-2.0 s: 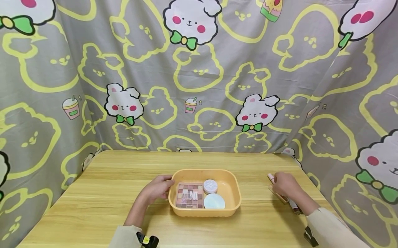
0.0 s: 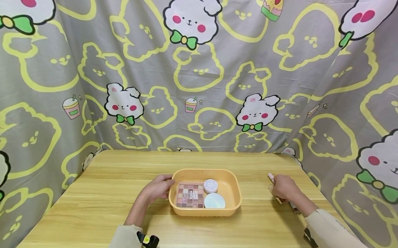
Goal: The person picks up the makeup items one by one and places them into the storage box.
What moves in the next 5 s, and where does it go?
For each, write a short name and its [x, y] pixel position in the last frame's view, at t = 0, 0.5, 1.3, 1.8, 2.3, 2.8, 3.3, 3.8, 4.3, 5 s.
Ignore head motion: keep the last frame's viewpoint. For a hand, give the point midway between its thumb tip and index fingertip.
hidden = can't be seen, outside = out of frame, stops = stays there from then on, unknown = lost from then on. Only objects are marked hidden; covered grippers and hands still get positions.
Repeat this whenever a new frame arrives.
slim beige and gold makeup tube: [276, 195] [276, 195] [276, 195] [276, 194] [276, 195] [275, 193] [271, 191] [266, 189] [261, 184] [250, 178]
right hand: [276, 191] [278, 194] [275, 191] [275, 192] [275, 192] [275, 189] [272, 187] [267, 182] [263, 179] [251, 173]

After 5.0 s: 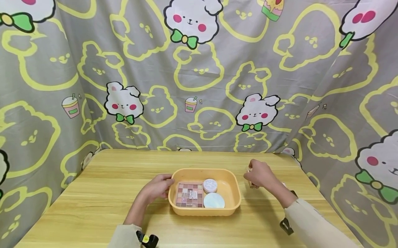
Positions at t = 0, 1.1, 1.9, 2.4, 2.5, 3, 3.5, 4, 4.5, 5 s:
slim beige and gold makeup tube: [250, 178] [236, 176] [228, 181] [224, 185] [223, 185] [221, 185] [221, 187] stops
right hand: [251, 173] [235, 171] [226, 178] [223, 182] [223, 181] [221, 181] [221, 183] [222, 187] stops

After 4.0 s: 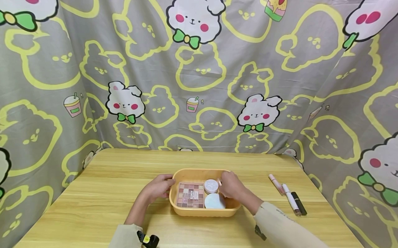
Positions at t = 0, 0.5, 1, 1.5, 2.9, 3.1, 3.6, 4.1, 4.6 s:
right hand: [223, 188] [223, 189] [223, 189] [223, 189] [228, 182] [230, 179] [234, 173] [244, 172] [253, 173]

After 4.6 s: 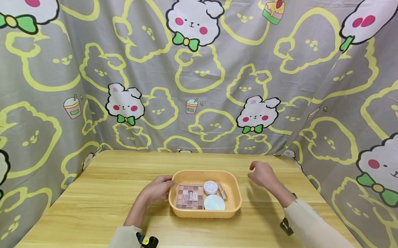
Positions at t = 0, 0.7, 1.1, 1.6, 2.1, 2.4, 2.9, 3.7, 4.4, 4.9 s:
right hand: [252, 174] [264, 176] [269, 176] [273, 175] [275, 178] [274, 176] [274, 178] [272, 182] stops

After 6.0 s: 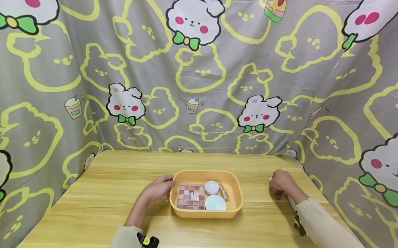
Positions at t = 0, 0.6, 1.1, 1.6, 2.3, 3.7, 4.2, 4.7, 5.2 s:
pink lip gloss tube: [275, 187] [275, 186] [271, 185] [267, 183] [261, 181] [247, 177] [241, 177] [237, 177] [233, 181]
right hand: [276, 185] [275, 186] [271, 184] [267, 182] [261, 177] [245, 172] [240, 172] [235, 173] [230, 177]

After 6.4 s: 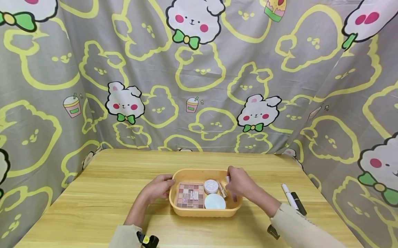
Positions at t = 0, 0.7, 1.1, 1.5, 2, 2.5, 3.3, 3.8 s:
right hand: [230, 185] [227, 188] [227, 187] [227, 189] stops

